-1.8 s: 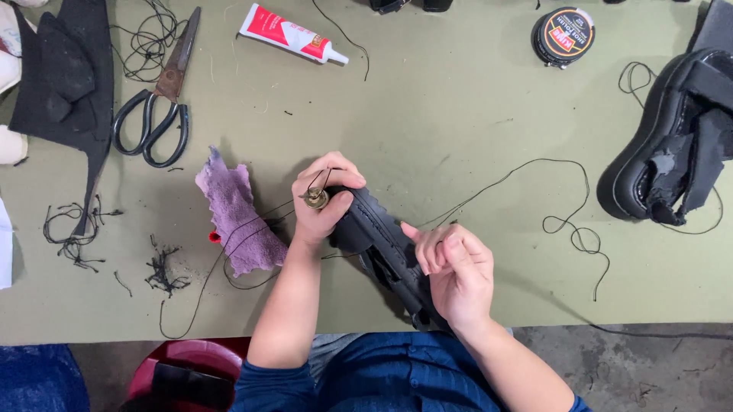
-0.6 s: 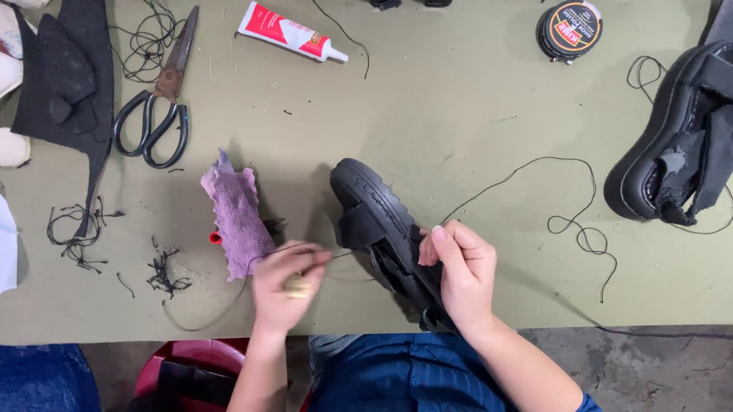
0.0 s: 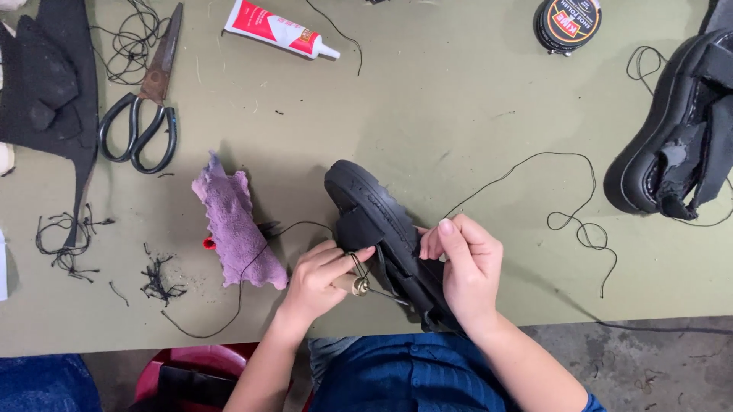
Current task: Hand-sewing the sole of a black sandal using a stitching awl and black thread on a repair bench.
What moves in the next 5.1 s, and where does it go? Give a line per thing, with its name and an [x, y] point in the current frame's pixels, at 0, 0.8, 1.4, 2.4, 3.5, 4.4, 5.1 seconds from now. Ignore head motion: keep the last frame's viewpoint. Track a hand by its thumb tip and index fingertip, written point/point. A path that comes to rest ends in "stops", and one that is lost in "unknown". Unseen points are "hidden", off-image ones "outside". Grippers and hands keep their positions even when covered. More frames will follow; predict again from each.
black sandal with stitched sole: [387, 243] [376, 248] [373, 251] [380, 251] stops
wooden-handled stitching awl: [357, 285] [351, 274] [324, 252] [308, 310] [343, 292] [344, 293] [350, 292]
long black sewing thread: [487, 185] [481, 196] [477, 209] [482, 211] [490, 209] stops
left hand: [353, 259]/[370, 254] [324, 260]/[346, 255] [327, 241]/[320, 257] [308, 328]/[289, 298] [339, 305]/[334, 283] [341, 307]/[334, 283] [338, 310]/[341, 281]
right hand: [446, 222]/[435, 259] [446, 262]/[445, 295] [462, 296]/[460, 316] [459, 271]/[450, 301] [445, 263]/[444, 294] [442, 263]/[444, 294] [438, 262]/[435, 293]

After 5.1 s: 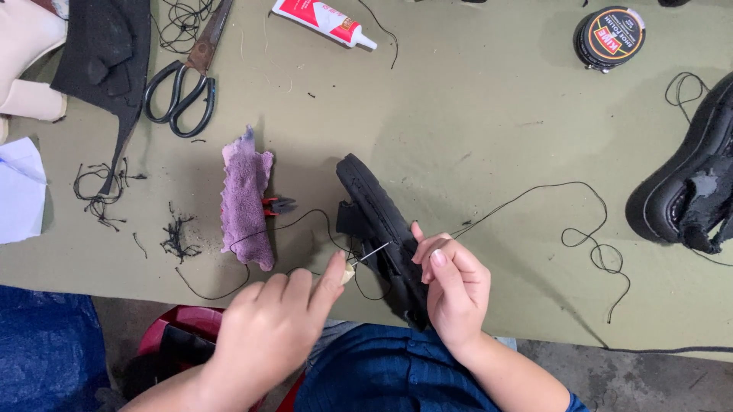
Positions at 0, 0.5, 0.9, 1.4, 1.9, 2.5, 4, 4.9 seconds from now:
black sandal with stitched sole: [384, 236] [383, 237] [383, 237] [385, 237] [373, 211] [385, 241] [386, 238] [395, 244]
wooden-handled stitching awl: [347, 270] [330, 262] [343, 270] [340, 258] [316, 272] [289, 288] [323, 272] hidden
long black sewing thread: [493, 212] [494, 212] [494, 212] [493, 212] [497, 209] [497, 207] [493, 213] [484, 228]
left hand: [333, 286]/[339, 258] [329, 277]/[330, 245] [340, 288]/[333, 255] [336, 271]/[332, 237] [382, 264]/[384, 287] [289, 301]/[287, 283] [344, 275]/[348, 249] outside
right hand: [436, 252]/[429, 283] [428, 251]/[427, 283] [427, 250]/[427, 281] [427, 248]/[426, 281] [425, 255]/[429, 285] [432, 250]/[429, 284] [428, 260]/[442, 295] [485, 307]/[476, 326]

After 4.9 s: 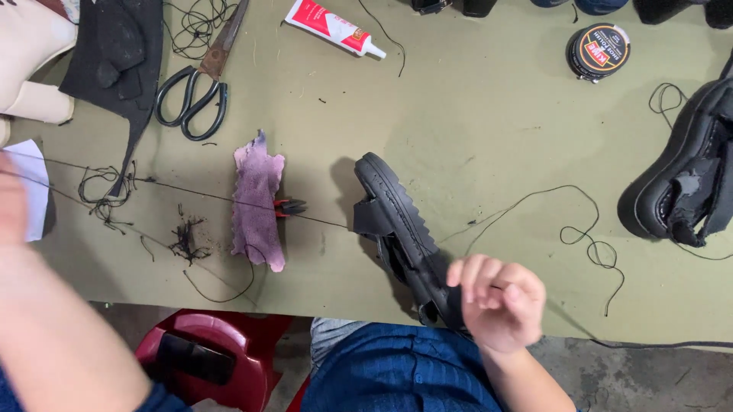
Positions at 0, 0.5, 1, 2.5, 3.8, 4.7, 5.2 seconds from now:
wooden-handled stitching awl: hidden hidden [94, 110] [273, 187] [404, 226] [398, 228] [398, 230]
long black sewing thread: [493, 223] [488, 250] [492, 232] [505, 225] stops
right hand: [508, 289]/[498, 309] [719, 292]/[694, 293] [660, 271]/[685, 269] [460, 286]/[446, 253] [460, 281]/[441, 256] [457, 279]/[443, 249] [459, 277]/[443, 250]

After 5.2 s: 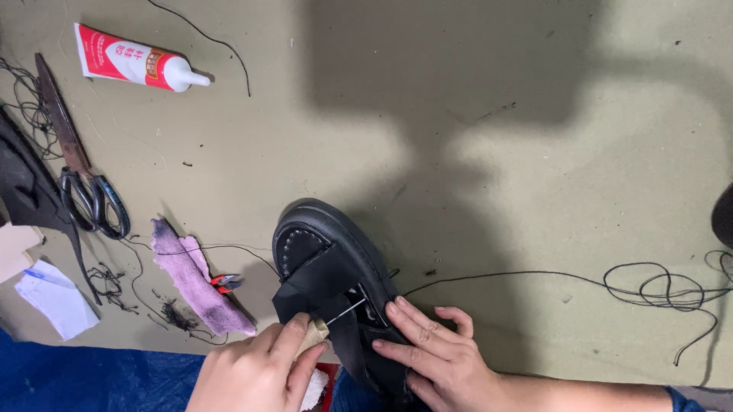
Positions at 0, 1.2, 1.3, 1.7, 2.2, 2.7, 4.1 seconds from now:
black sandal with stitched sole: [341, 298] [339, 296] [339, 295] [340, 295] [341, 294] [341, 295] [332, 348]
wooden-handled stitching awl: [315, 331] [323, 324] [322, 324] [319, 322] [327, 321] [334, 314] [288, 343]
long black sewing thread: [481, 275] [481, 275] [481, 275] [481, 275] [481, 275] [481, 275] [478, 309]
left hand: [319, 347]/[302, 317] [328, 341]/[310, 308] [326, 341]/[310, 307] [321, 344]/[321, 307] [329, 341]/[317, 305] [335, 333]/[321, 308] [289, 369]/[301, 337]
right hand: [415, 362]/[377, 346] [415, 357]/[377, 345] [418, 359]/[377, 345] [423, 361]/[384, 347] [423, 363]/[386, 354] [419, 365]/[385, 354] outside/[534, 400]

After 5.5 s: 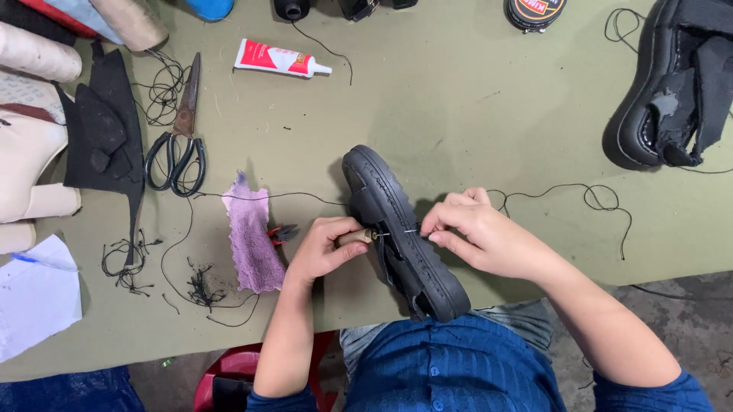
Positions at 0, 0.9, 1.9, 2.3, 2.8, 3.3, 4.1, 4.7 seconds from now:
black sandal with stitched sole: [403, 233] [402, 233] [403, 232] [402, 232] [403, 232] [405, 231] [420, 214] [411, 207]
wooden-handled stitching awl: [362, 236] [361, 236] [363, 236] [363, 235] [363, 235] [365, 234] [399, 234] [397, 233]
long black sewing thread: [506, 197] [503, 196] [504, 195] [505, 195] [507, 196] [508, 196] [546, 193] [547, 192]
left hand: [368, 248]/[362, 243] [370, 246]/[361, 244] [368, 246]/[360, 243] [368, 244]/[359, 243] [368, 243]/[360, 242] [369, 243]/[361, 243] [395, 241]/[400, 254] [393, 238]/[400, 252]
right hand: [432, 236]/[433, 241] [424, 235]/[417, 220] [419, 231]/[413, 211] [419, 232]/[411, 207] [422, 233]/[412, 211] [432, 237]/[428, 230] [451, 192]/[440, 195] [431, 224]/[438, 198]

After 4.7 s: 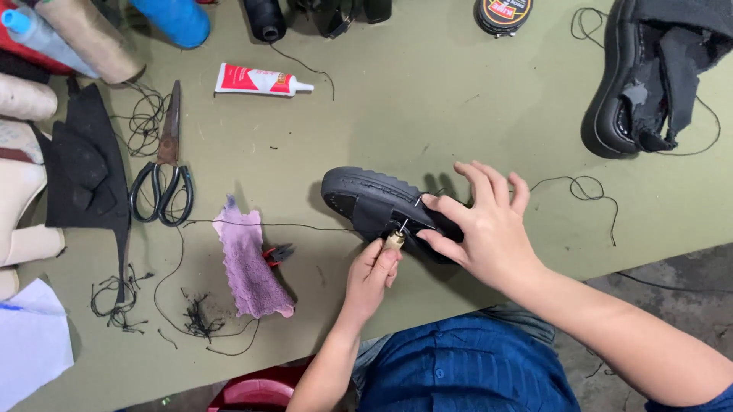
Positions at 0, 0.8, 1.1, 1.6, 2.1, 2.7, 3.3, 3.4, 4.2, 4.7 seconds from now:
black sandal with stitched sole: [407, 215] [402, 217] [403, 217] [396, 226] [406, 182] [412, 188] [419, 193] [421, 193] [419, 176] [421, 209]
wooden-handled stitching awl: [394, 243] [389, 248] [387, 251] [379, 261] [392, 211] [396, 227] [396, 236] [395, 237] [391, 258] [387, 254]
left hand: [390, 247]/[399, 261] [384, 256]/[393, 271] [390, 264]/[388, 272] [369, 268]/[384, 284] [383, 218]/[403, 233] [398, 238]/[403, 248] [392, 244]/[406, 256] [399, 249]/[401, 255] [386, 265]/[402, 280] [392, 263]/[391, 269]
right hand: [428, 230]/[432, 204] [420, 222]/[425, 206] [420, 220]/[427, 205] [408, 226]/[414, 207] [415, 174]/[417, 158] [419, 188]/[426, 166] [424, 189]/[429, 170] [424, 190]/[429, 170] [424, 168]/[429, 140] [437, 214]/[451, 175]

